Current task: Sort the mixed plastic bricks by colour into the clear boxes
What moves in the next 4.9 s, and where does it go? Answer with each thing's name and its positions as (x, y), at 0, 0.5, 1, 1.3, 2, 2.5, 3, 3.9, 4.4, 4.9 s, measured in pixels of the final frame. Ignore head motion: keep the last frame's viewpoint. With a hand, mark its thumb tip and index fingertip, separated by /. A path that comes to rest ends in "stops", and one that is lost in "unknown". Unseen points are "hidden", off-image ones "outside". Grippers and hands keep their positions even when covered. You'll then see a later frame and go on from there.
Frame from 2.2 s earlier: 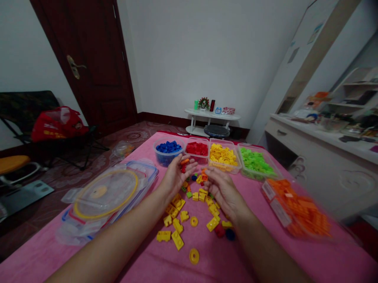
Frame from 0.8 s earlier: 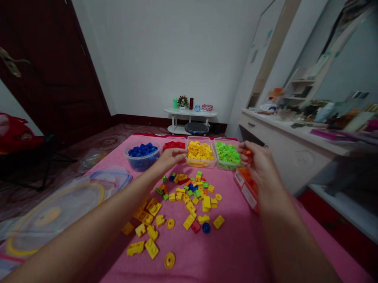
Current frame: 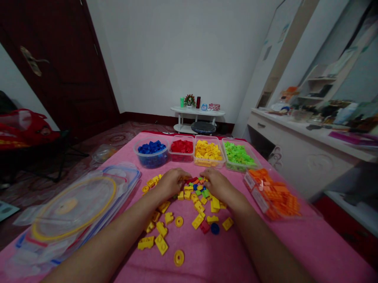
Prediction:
handful of green bricks: hidden hidden hidden hidden (198, 177) (211, 185) (196, 163) (188, 180) (192, 185) (220, 171)
left hand: (184, 182)/(194, 178) (182, 177)/(188, 170) (171, 201)/(178, 195) (182, 198)/(186, 192) (172, 190)/(175, 184) (169, 199)/(168, 188) (168, 194)/(170, 193) (183, 182)/(189, 173) (179, 181)/(181, 185) (167, 178)/(173, 174)
right hand: (207, 181)/(200, 175) (203, 185)/(200, 179) (205, 182)/(207, 184) (199, 177)/(201, 180) (194, 168)/(199, 170) (206, 195)/(209, 191) (200, 166)/(200, 168) (189, 170)/(184, 172) (187, 169)/(187, 179) (212, 167)/(216, 171)

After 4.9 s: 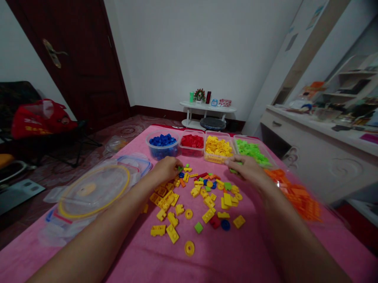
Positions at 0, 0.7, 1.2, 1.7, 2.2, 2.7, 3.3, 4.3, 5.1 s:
handful of green bricks: (234, 167) (221, 168) (241, 159) hidden hidden hidden hidden hidden hidden
left hand: (178, 171)/(183, 168) (199, 157)/(202, 152) (199, 161)/(207, 154) (192, 159)/(199, 155) (181, 169)/(192, 161) (181, 174)/(188, 170) (179, 171)/(185, 167) (201, 163)/(200, 162) (198, 166)/(204, 164)
right hand: (226, 164)/(229, 168) (220, 155)/(215, 160) (238, 150)/(236, 149) (273, 123)/(259, 131) (216, 181)/(208, 180) (219, 175)/(212, 173) (214, 188)/(205, 185) (212, 162)/(206, 161) (264, 132)/(256, 140)

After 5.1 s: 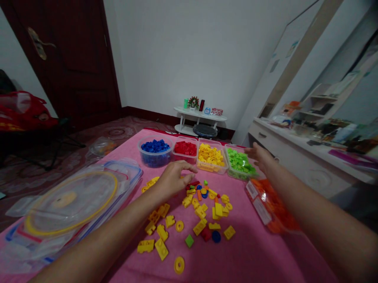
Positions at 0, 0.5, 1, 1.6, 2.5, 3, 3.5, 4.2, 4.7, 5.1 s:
green square brick: (189, 241) (189, 241) (189, 241) (189, 241) (185, 231) (203, 182) hidden hidden hidden hidden
left hand: (192, 175)/(197, 172) (186, 175)/(192, 174) (188, 178)/(193, 177) (187, 190)/(195, 192) (179, 173)/(184, 170) (196, 175)/(203, 167) (188, 171)/(195, 168) (161, 195)/(163, 180) (183, 190)/(184, 186) (184, 196)/(186, 194)
right hand: (252, 144)/(245, 150) (237, 143)/(233, 149) (243, 156)/(244, 158) (206, 181)/(202, 183) (188, 227)/(183, 228) (208, 171)/(201, 172) (247, 141)/(242, 146) (218, 213)/(216, 201) (205, 191)/(207, 194) (205, 186)/(204, 185)

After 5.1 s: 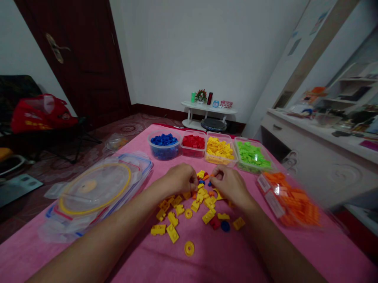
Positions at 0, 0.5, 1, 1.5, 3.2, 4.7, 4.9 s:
left hand: (193, 187)/(195, 186) (190, 196)/(197, 197) (198, 185)/(198, 186) (204, 160)/(202, 160) (214, 196)/(215, 196) (204, 180)/(209, 171) (205, 186)/(210, 180)
right hand: (214, 178)/(213, 177) (211, 176)/(206, 174) (206, 177)/(203, 176) (211, 166)/(206, 163) (223, 195)/(227, 189) (275, 172)/(279, 176) (243, 196)/(245, 195)

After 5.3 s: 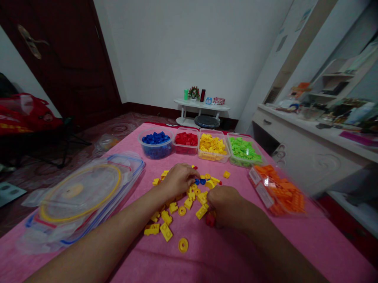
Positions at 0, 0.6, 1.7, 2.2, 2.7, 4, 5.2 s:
handful of blue pieces: hidden hidden (185, 163) (185, 170) (185, 172) hidden hidden
red square brick: (210, 219) (210, 219) (210, 219) (210, 219) (210, 219) (210, 219) (207, 177)
long red piece: (194, 170) (194, 170) (194, 170) (194, 170) (194, 170) (194, 170) (180, 160)
left hand: (194, 179)/(201, 178) (178, 173)/(182, 173) (183, 155)/(188, 157) (189, 157)/(194, 161) (192, 163)/(196, 164) (179, 129)/(180, 129) (186, 151)/(190, 155)
right hand: (216, 220)/(212, 209) (206, 181)/(202, 179) (197, 174)/(195, 173) (205, 166)/(201, 166) (215, 181)/(211, 182) (209, 167)/(205, 167) (211, 178)/(211, 179)

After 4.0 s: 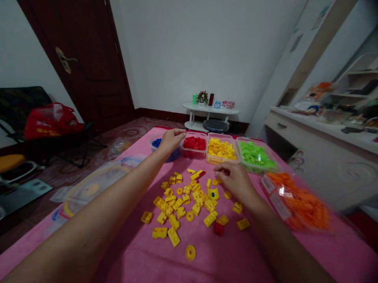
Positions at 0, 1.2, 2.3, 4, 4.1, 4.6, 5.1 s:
red square brick: (219, 229) (216, 182) hidden hidden hidden (234, 178) (237, 172)
long red piece: (201, 175) (188, 164) hidden hidden hidden hidden hidden
tiny blue piece: (213, 194) (213, 194) (222, 169) (226, 162) (227, 161) hidden hidden
left hand: (187, 134)/(188, 133) (194, 155)/(198, 159) unknown
right hand: (217, 172)/(213, 172) (220, 184)/(220, 184) (224, 172)/(222, 172) (229, 162)/(232, 167) (229, 162)/(233, 167) (227, 161)/(222, 163) (249, 160)/(239, 160)

